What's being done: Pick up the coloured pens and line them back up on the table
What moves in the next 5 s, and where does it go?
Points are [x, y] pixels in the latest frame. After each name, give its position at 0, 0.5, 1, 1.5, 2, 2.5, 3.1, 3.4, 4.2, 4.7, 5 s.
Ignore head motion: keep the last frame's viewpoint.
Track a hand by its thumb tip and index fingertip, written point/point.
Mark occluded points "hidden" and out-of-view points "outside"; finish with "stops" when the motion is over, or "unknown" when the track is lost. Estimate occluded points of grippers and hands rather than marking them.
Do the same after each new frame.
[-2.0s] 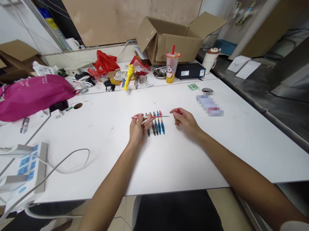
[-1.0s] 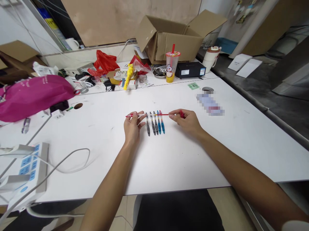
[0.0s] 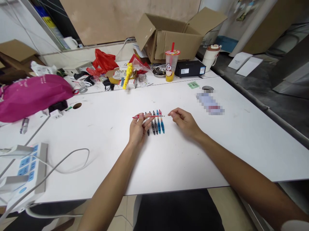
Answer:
red pen: [149, 117] [154, 118] [159, 120] [157, 120] [156, 120] [157, 121] [156, 121] [152, 122] [165, 114] [167, 121] [166, 120]
left hand: [143, 111]/[144, 115] [146, 113]/[146, 115] [154, 115]/[153, 116] [152, 115]/[151, 117] [150, 114]/[150, 117] [151, 115]/[151, 117] [153, 115]/[151, 117] [148, 114]/[140, 110] [147, 114]/[145, 112] [148, 116]/[149, 117] [148, 116]/[149, 117]
right hand: [171, 113]/[168, 117] [166, 120]/[163, 120] [165, 122]/[165, 121] [164, 124]/[164, 121] [164, 122]/[163, 122] [165, 121]/[167, 129] [164, 121]/[165, 133] [166, 119]/[162, 128] [166, 124]/[175, 131] [166, 123]/[176, 132] [164, 133]/[159, 120]

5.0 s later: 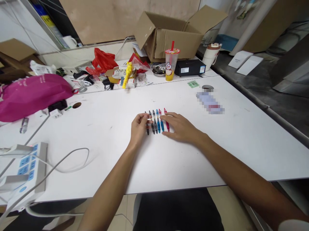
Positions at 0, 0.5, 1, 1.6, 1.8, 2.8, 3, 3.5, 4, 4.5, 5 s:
pink pen with blue grip: [162, 121] [164, 117] [158, 111] [155, 120] [156, 120] [155, 118] [154, 117] [146, 115] [149, 116] [146, 115] [136, 113]
left hand: [148, 115]/[149, 117] [147, 115]/[149, 117] [148, 113]/[149, 115] [152, 115]/[151, 117] [151, 114]/[151, 117] [147, 113]/[148, 117] [142, 115]/[143, 117] [137, 113]/[138, 115] [142, 110]/[142, 114] [140, 111]/[140, 112] [133, 111]/[134, 112]
right hand: [164, 132]/[158, 119] [166, 119]/[162, 115] [168, 117]/[164, 115] [160, 125]/[162, 131] [162, 123]/[162, 125] [163, 121]/[163, 120] [165, 118]/[165, 116] [174, 110]/[178, 109] [166, 115]/[168, 120] [167, 114]/[171, 120] [169, 112]/[171, 117]

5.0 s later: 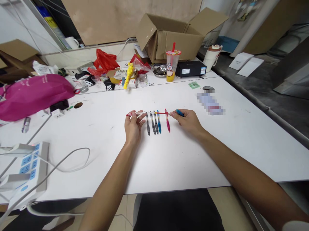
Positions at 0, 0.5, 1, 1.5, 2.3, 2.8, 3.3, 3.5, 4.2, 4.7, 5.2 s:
pink pen with blue grip: [138, 114] [151, 117] [150, 116] [155, 118] [155, 119] [156, 119] [151, 124] [152, 125] [165, 120] stops
left hand: [134, 111]/[135, 113] [149, 113]/[148, 116] [142, 111]/[142, 114] [148, 112]/[147, 115] [152, 115]/[150, 117] [150, 115]/[147, 114] [147, 114]/[142, 111] [148, 114]/[144, 111] [147, 118]/[149, 116] stops
right hand: [170, 113]/[172, 118] [166, 117]/[168, 122] [167, 119]/[165, 116] [167, 122]/[162, 119] [165, 121]/[166, 123] [164, 121]/[167, 127] [165, 120]/[166, 126] [164, 124]/[167, 130] [166, 128]/[174, 137] [160, 134]/[156, 125] [161, 126]/[156, 123]

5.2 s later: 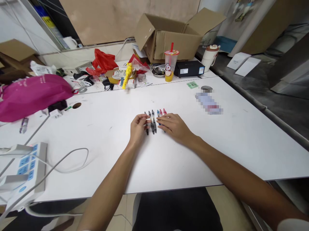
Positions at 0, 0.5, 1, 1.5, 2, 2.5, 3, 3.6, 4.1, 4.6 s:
blue pen: [159, 119] [159, 111] [153, 119] [152, 119] [154, 119] [153, 119] [144, 117] [147, 118] [138, 116] [143, 116]
left hand: [146, 118]/[147, 117] [145, 115]/[146, 115] [148, 112]/[149, 115] [148, 113]/[148, 116] [148, 113]/[148, 117] [141, 112]/[144, 118] [133, 112]/[137, 116] [142, 111]/[142, 116] [132, 111]/[136, 114] [136, 111]/[139, 114]
right hand: [159, 126]/[155, 122] [165, 119]/[159, 114] [162, 118]/[157, 127] [162, 121]/[162, 130] [162, 122]/[162, 119] [162, 122]/[162, 120] [174, 108]/[177, 111] [162, 121]/[161, 121] [167, 116]/[167, 120] [166, 117]/[166, 122]

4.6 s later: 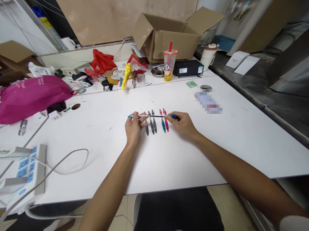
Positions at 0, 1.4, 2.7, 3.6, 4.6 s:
blue pen: [143, 116] [154, 120] [152, 119] [150, 124] [158, 120]
left hand: [136, 111]/[139, 114] [147, 113]/[147, 116] [149, 115]/[147, 116] [148, 114]/[143, 110] [147, 117]/[148, 117]
right hand: [165, 117]/[166, 122] [162, 124]/[160, 120] [160, 123]/[163, 130] [159, 140]/[150, 129] [160, 132]/[157, 129]

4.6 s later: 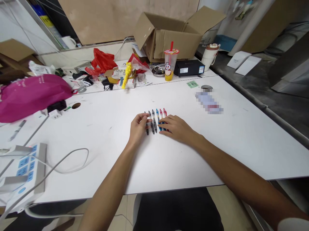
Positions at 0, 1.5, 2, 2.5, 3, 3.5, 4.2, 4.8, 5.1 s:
black pen: [154, 121] [148, 116] [148, 118] [152, 119] [152, 119] [153, 119] [153, 119] [152, 118] [146, 116]
left hand: [147, 116]/[149, 116] [143, 111]/[147, 112] [147, 112]/[149, 114] [148, 112]/[148, 115] [148, 112]/[148, 116] [148, 112]/[149, 115] [146, 112]/[151, 118] [142, 111]/[147, 117] [137, 111]/[140, 116]
right hand: [160, 132]/[158, 129] [163, 123]/[157, 119] [159, 120]/[158, 130] [161, 125]/[160, 126] [160, 124]/[159, 122] [160, 123]/[160, 117] [161, 122]/[160, 121] [163, 121]/[160, 119] [168, 116]/[167, 114]

